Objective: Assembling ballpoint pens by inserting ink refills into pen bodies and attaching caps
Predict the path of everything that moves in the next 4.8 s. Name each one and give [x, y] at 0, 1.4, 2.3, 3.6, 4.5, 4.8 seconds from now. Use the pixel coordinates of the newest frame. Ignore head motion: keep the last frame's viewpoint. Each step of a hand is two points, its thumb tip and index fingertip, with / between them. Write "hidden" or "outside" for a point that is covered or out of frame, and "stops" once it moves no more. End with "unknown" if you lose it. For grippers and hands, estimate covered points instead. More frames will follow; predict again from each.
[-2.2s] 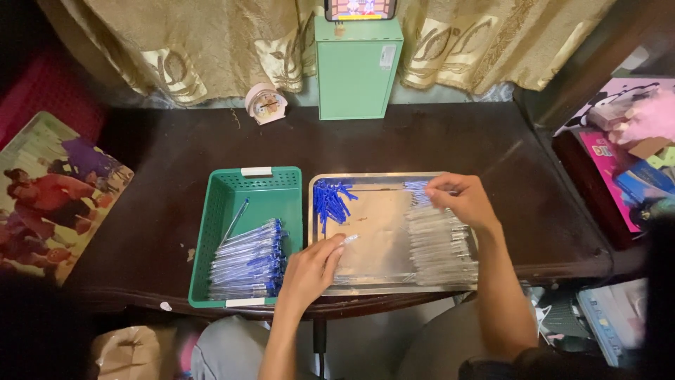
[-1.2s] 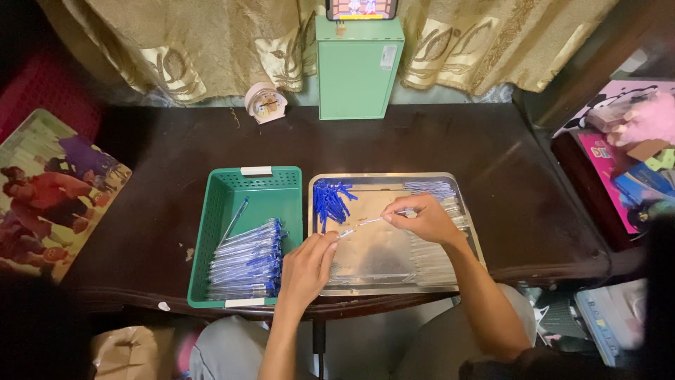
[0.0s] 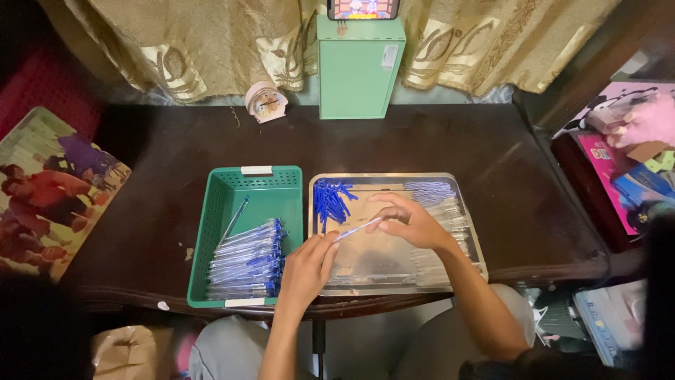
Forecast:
clear pen barrel: [342, 236] [337, 236] [343, 245] stops
blue pen cap: hidden [343, 185] [379, 231] [373, 240] [363, 247] [362, 244]
left hand: [337, 244]/[341, 235] [335, 243]/[335, 237] [340, 250]/[344, 246] stops
right hand: [382, 226]/[370, 198] [345, 190]/[346, 189] [378, 229]/[382, 234] [369, 239]/[371, 243] [360, 246]/[354, 250] [374, 248]/[360, 237]

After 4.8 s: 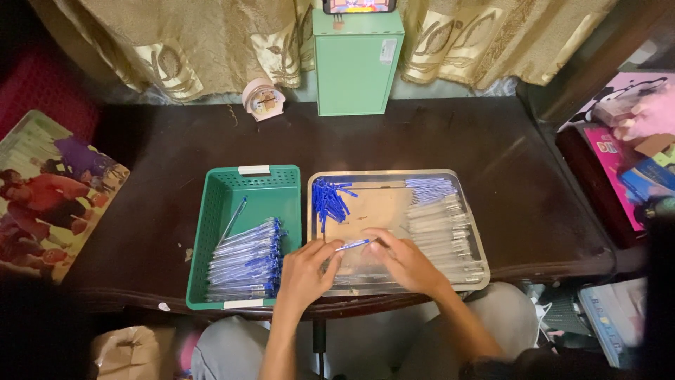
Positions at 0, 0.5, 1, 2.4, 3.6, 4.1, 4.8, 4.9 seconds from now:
clear pen barrel: [341, 248] [268, 254] [250, 265] hidden hidden hidden hidden hidden
blue pen cap: [362, 242] [289, 248] [269, 261] hidden hidden hidden hidden hidden
clear pen barrel: hidden hidden hidden hidden hidden [447, 229] [351, 238] [343, 234]
left hand: [340, 251]/[346, 248] [272, 262]/[271, 249] [242, 276]/[250, 262] [448, 254]/[447, 240] [444, 252]/[445, 247] [444, 254]/[446, 242] [365, 247]/[356, 228] [350, 240]/[346, 227]
right hand: [373, 246]/[360, 235] [449, 222]/[444, 209] [479, 218]/[475, 207] [473, 217]/[468, 211] [463, 219]/[457, 213] [467, 220]/[461, 213] [423, 229]/[415, 225] [403, 240]/[396, 236]

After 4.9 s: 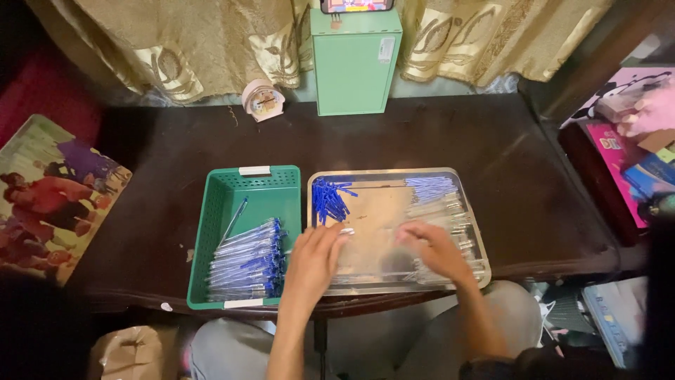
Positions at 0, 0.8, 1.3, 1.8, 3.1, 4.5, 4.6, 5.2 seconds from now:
small clear pen tip: hidden hidden [376, 261] [381, 237] [360, 234] [354, 227] stops
left hand: [349, 238]/[345, 226] [331, 241]/[336, 233] [338, 243]/[343, 234] [342, 249]/[348, 239] [344, 250]/[350, 237] [344, 243]/[344, 237] stops
right hand: [403, 238]/[396, 234] [385, 278]/[385, 268] [378, 279]/[382, 274] [386, 241]/[373, 227] [368, 232]/[365, 221] [435, 189]/[432, 189] stops

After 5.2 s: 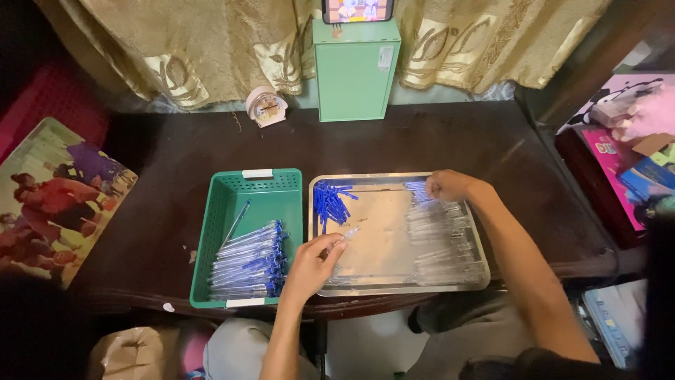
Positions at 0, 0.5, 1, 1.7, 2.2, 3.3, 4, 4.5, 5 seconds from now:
clear pen barrel: [342, 239] [341, 236] [354, 216] [354, 222] [356, 229] [362, 233] [341, 220] stops
small clear pen tip: [355, 229] [354, 226] [371, 207] [372, 215] [374, 223] hidden hidden hidden hidden
blue ink refill: hidden hidden [428, 188] [412, 213] [416, 214] [395, 228] [345, 217] hidden hidden
left hand: [345, 247]/[344, 241] [345, 244]/[343, 239] [358, 221]/[360, 218] [362, 228]/[364, 216] [361, 232]/[365, 223] [363, 240]/[370, 232] [348, 225]/[353, 218] stops
right hand: [434, 198]/[429, 196] [430, 197]/[428, 194] [431, 196]/[430, 194] [406, 220]/[404, 213] [405, 220]/[403, 213] [398, 233]/[391, 214] [391, 218]/[387, 207] [359, 206]/[356, 195] [356, 205]/[359, 202]

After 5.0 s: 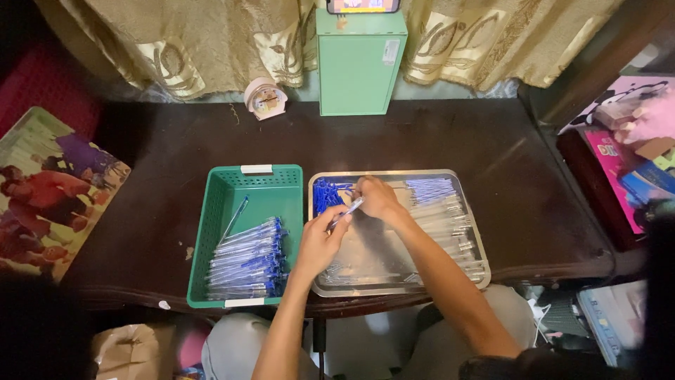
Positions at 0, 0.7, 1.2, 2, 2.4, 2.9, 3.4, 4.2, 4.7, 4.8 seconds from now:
clear pen barrel: [344, 213] [356, 229] [359, 228] [360, 228] [358, 228] [359, 227] [358, 227] [319, 225] [262, 256] [262, 259]
blue pen cap: [353, 190] [401, 205] [397, 210] [387, 216] [383, 216] [379, 218] [377, 219] [340, 219] [278, 253] [278, 256]
left hand: [348, 220]/[351, 213] [362, 234]/[366, 226] [363, 234]/[370, 223] [360, 234]/[367, 223] [359, 234]/[365, 224] [359, 233]/[363, 221] [358, 233]/[365, 220] [320, 233]/[325, 225] [260, 265]/[265, 256] [257, 267]/[264, 255]
right hand: [356, 199]/[359, 197] [396, 209]/[400, 196] [390, 216]/[399, 196] [385, 221]/[386, 202] [381, 226]/[386, 199] [391, 216]/[384, 201] [392, 217]/[382, 205] [415, 204]/[411, 185] [444, 192]/[437, 182] [445, 193]/[438, 182]

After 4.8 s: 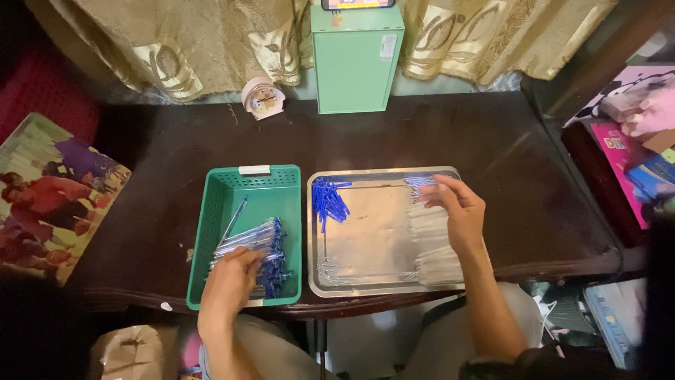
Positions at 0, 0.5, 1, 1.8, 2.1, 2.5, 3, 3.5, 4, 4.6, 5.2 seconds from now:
clear pen barrel: hidden hidden hidden hidden hidden hidden [431, 238] [341, 227] [330, 223] [327, 227] [333, 229]
left hand: [254, 266]/[261, 254] [244, 275]/[247, 254] [386, 253]/[392, 248] [448, 252]/[438, 248] [448, 256]/[440, 249] [448, 258]/[439, 252] [426, 248]/[430, 243] [332, 239]/[337, 231] [330, 228]/[334, 221] [332, 231]/[331, 222] [336, 234]/[335, 224]
right hand: [442, 189]/[435, 178] [441, 191]/[434, 182] [440, 189]/[432, 181] [433, 193]/[427, 185] [434, 193]/[427, 185] [434, 193]/[427, 184] [440, 190]/[433, 183] [379, 238]/[367, 228] [348, 278]/[336, 263] [345, 282]/[346, 279] [345, 282]/[346, 277]

